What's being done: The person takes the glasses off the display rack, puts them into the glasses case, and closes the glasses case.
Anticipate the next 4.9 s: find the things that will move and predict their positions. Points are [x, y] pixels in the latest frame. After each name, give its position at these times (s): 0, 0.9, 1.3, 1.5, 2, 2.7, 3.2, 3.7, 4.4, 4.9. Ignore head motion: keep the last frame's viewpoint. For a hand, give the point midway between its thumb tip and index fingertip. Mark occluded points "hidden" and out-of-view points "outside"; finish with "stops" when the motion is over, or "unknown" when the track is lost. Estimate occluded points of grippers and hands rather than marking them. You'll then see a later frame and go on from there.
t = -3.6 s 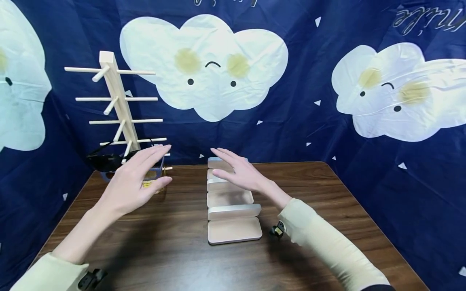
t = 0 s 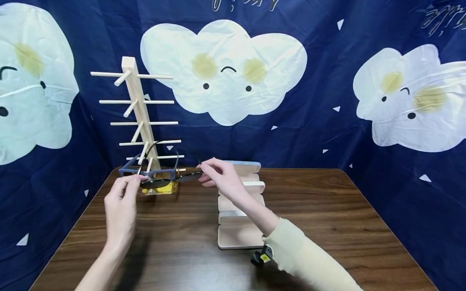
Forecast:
black sunglasses: [170, 179] [230, 192] [237, 196] [237, 198] [241, 201] stops
left hand: [133, 177] [195, 187] [202, 190] [203, 191] [207, 194] [207, 189] [210, 189] [213, 191] stops
right hand: [191, 167] [246, 183] [253, 189] [254, 191] [257, 195] stops

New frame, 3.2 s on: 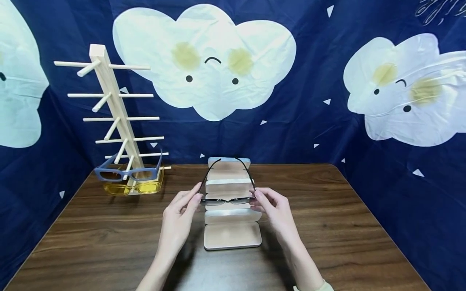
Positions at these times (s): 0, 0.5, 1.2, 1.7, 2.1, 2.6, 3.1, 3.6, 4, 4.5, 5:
left hand: [193, 189] [196, 191] [197, 193] [197, 194] [199, 194] [200, 194] [200, 195] stops

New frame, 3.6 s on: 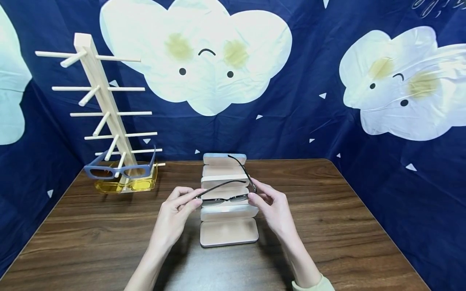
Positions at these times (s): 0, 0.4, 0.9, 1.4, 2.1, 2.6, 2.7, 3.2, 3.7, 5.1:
black sunglasses: [226, 199] [226, 199] [226, 200] [225, 201] [226, 203] [228, 205] [228, 206] [228, 210] [231, 216] [230, 228]
left hand: [196, 195] [196, 196] [197, 196] [195, 196] [197, 197] [198, 199] [198, 200] [199, 202] [203, 209] [201, 223]
right hand: [244, 187] [244, 188] [245, 187] [242, 191] [241, 195] [243, 196] [243, 197] [244, 200] [247, 208] [244, 220]

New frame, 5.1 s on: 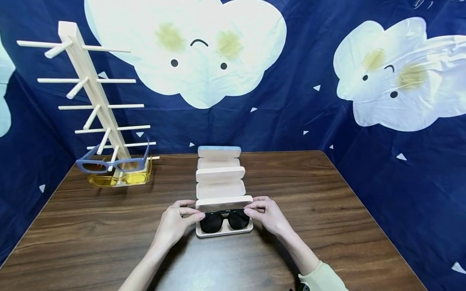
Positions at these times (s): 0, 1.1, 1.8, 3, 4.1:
left hand: [196, 216] [196, 218] [195, 218] [192, 212] [190, 207]
right hand: [239, 212] [240, 214] [241, 215] [243, 209] [242, 201]

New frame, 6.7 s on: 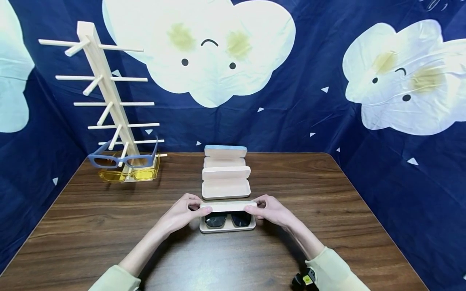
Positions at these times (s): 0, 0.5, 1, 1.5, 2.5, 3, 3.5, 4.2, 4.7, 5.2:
left hand: [199, 206] [201, 210] [201, 212] [201, 213] [201, 225] [202, 223] [201, 224] [202, 216] [178, 197] [148, 185]
right hand: [240, 210] [240, 214] [240, 216] [239, 219] [240, 225] [240, 224] [240, 224] [238, 213] [226, 191] [203, 176]

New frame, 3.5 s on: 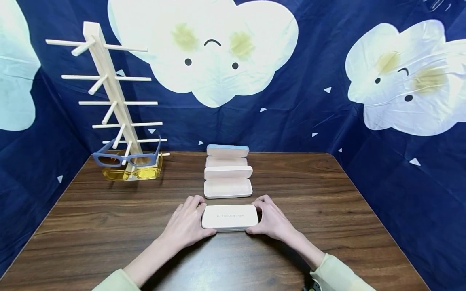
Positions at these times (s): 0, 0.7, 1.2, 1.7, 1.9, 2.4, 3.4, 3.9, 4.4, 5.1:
blue-framed glasses: [125, 159] [125, 159] [125, 159] [125, 159] [125, 159] [125, 159] [126, 161] [124, 162] [120, 170] [135, 181]
left hand: [203, 222] [204, 215] [181, 196] [151, 184] [129, 173] [96, 161] [91, 154] [89, 155] [83, 163] [93, 178]
right hand: [241, 223] [240, 213] [228, 190] [205, 175] [191, 168] [168, 158] [148, 157] [144, 159] [143, 162] [159, 169]

